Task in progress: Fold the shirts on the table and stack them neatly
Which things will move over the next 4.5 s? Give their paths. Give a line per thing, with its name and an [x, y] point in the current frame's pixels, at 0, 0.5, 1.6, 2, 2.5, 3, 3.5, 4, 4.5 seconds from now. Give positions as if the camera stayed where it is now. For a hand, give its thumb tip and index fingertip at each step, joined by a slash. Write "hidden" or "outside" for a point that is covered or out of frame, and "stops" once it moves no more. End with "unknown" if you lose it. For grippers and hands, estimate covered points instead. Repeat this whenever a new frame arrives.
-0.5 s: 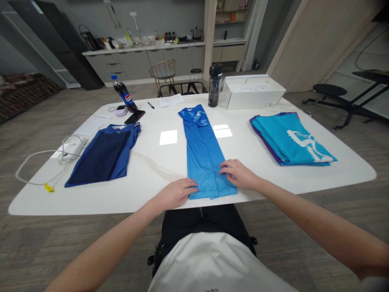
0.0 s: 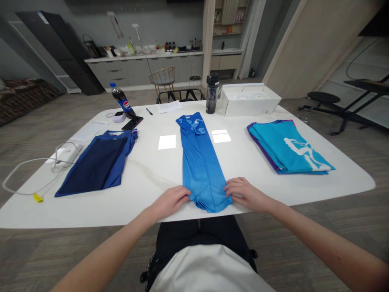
bright blue T-shirt with white and yellow logos: [202, 165] [197, 153] [194, 137] [195, 137] [195, 139] [192, 133] [193, 134] [192, 135] [192, 137]
left hand: [188, 198]/[192, 198] [183, 151]/[184, 152] [183, 119]/[181, 119] [180, 116]/[180, 112] [192, 126]/[191, 122] [182, 145]/[180, 145] [186, 148]/[184, 146] [184, 148]/[180, 144] [182, 150]/[181, 145]
right hand: [231, 197]/[227, 199] [216, 152]/[216, 154] [200, 113]/[202, 117] [201, 114]/[203, 113] [195, 124]/[198, 121] [207, 138]/[209, 138] [205, 147]/[208, 149] stops

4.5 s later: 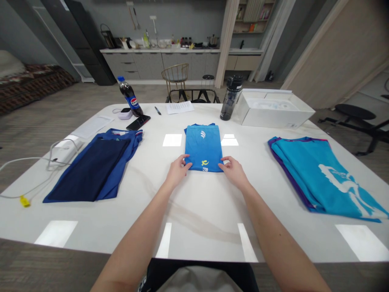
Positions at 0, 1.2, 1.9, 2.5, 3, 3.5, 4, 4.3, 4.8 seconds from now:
bright blue T-shirt with white and yellow logos: [203, 148] [207, 197] [206, 194] [218, 197] hidden outside [355, 178] [330, 173] [327, 173]
left hand: [191, 163]/[189, 157] [184, 217]/[183, 200] [193, 163]/[187, 159] [207, 152]/[202, 154] outside outside [314, 143]/[304, 141] [292, 140]/[284, 137] [281, 147]/[280, 142]
right hand: [220, 165]/[221, 162] [232, 222]/[236, 222] [215, 163]/[220, 162] [241, 153]/[240, 159] unknown

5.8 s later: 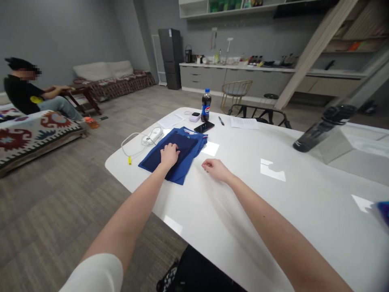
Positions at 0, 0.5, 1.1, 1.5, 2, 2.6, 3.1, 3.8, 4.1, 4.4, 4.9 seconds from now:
navy T-shirt with patterned shoulders: [170, 154] [175, 154] [232, 191] [260, 201] [307, 222] [293, 209] [299, 222] [315, 231] [284, 221] [280, 219] [273, 211]
left hand: [179, 151]/[178, 149] [196, 161]/[198, 162] [220, 169]/[213, 159] [252, 171]/[243, 159] [296, 180]/[288, 170] [293, 215]/[288, 213] [301, 193]/[294, 193] [292, 161]/[292, 162] [251, 155]/[246, 150] [254, 164]/[249, 150] [241, 166]/[243, 155]
right hand: [204, 166]/[203, 168] [210, 164]/[208, 162] [239, 209]/[236, 201] [262, 224]/[260, 226] [300, 261]/[306, 278] [303, 201]/[296, 199] [294, 203]/[297, 206] [304, 198]/[301, 206] [302, 198]/[299, 201] [293, 195]/[289, 196] [256, 169]/[260, 166]

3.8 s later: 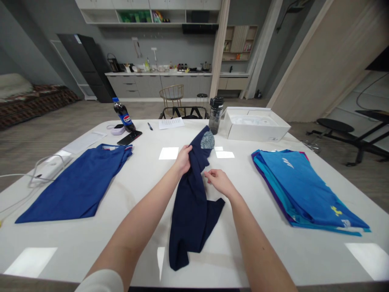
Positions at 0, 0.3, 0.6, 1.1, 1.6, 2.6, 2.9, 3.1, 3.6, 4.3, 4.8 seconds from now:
navy T-shirt with patterned shoulders: [193, 199] [188, 200] [188, 201] [189, 197] [192, 179] [191, 169] [190, 167] [187, 164] [184, 172] [173, 176] [176, 189]
left hand: [193, 146]/[193, 147] [168, 151]/[165, 148] [174, 158]/[166, 147] [166, 164]/[167, 153] [151, 163]/[155, 153] [170, 146]/[168, 141] [186, 162]/[191, 158] [192, 173]/[197, 166] [178, 185]/[190, 183] [155, 216]/[161, 203] [152, 228]/[155, 220]
right hand: [205, 172]/[206, 179] [205, 172]/[206, 176] [197, 174]/[198, 175] [176, 162]/[180, 158] [228, 154]/[227, 157] [201, 148]/[205, 143] [206, 146]/[208, 144] [201, 166]/[202, 168] [192, 199]/[189, 196] [185, 209]/[183, 192] [217, 220]/[211, 218]

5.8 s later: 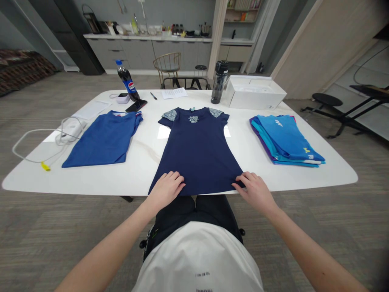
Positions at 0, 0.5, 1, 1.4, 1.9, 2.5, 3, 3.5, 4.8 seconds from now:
navy T-shirt with patterned shoulders: [196, 152] [197, 151] [198, 151] [199, 151] [197, 157] [196, 152] [195, 150] [198, 145] [190, 146]
left hand: [183, 183]/[182, 183] [206, 197]/[208, 191] [204, 172]/[205, 168] [189, 149]/[187, 143] [174, 116]/[170, 114] [185, 115]/[179, 112] [183, 113]/[178, 110] [201, 105]/[202, 102] [185, 111]/[181, 111]
right hand: [234, 184]/[236, 181] [237, 193]/[234, 188] [228, 176]/[227, 175] [213, 144]/[217, 148] [210, 116]/[214, 114] [196, 115]/[200, 111] [209, 109]/[210, 109] [221, 111]/[226, 113] [197, 106]/[199, 108]

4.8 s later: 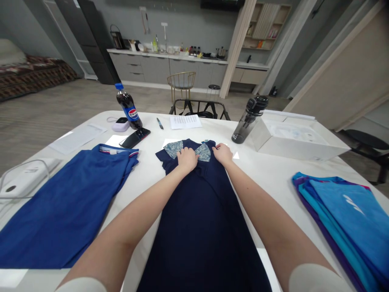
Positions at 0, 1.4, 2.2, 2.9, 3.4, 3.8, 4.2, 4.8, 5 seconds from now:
navy T-shirt with patterned shoulders: [199, 209] [198, 234] [197, 259] [200, 269] [201, 269] [198, 265] [200, 256] [193, 217] [196, 207]
left hand: [198, 154]/[193, 153] [217, 255]/[227, 246] outside outside outside outside outside [164, 154]/[158, 150] [164, 155]/[160, 155]
right hand: [214, 147]/[216, 148] [238, 279]/[238, 258] outside outside outside outside outside [188, 149]/[185, 147] [187, 143]/[183, 136]

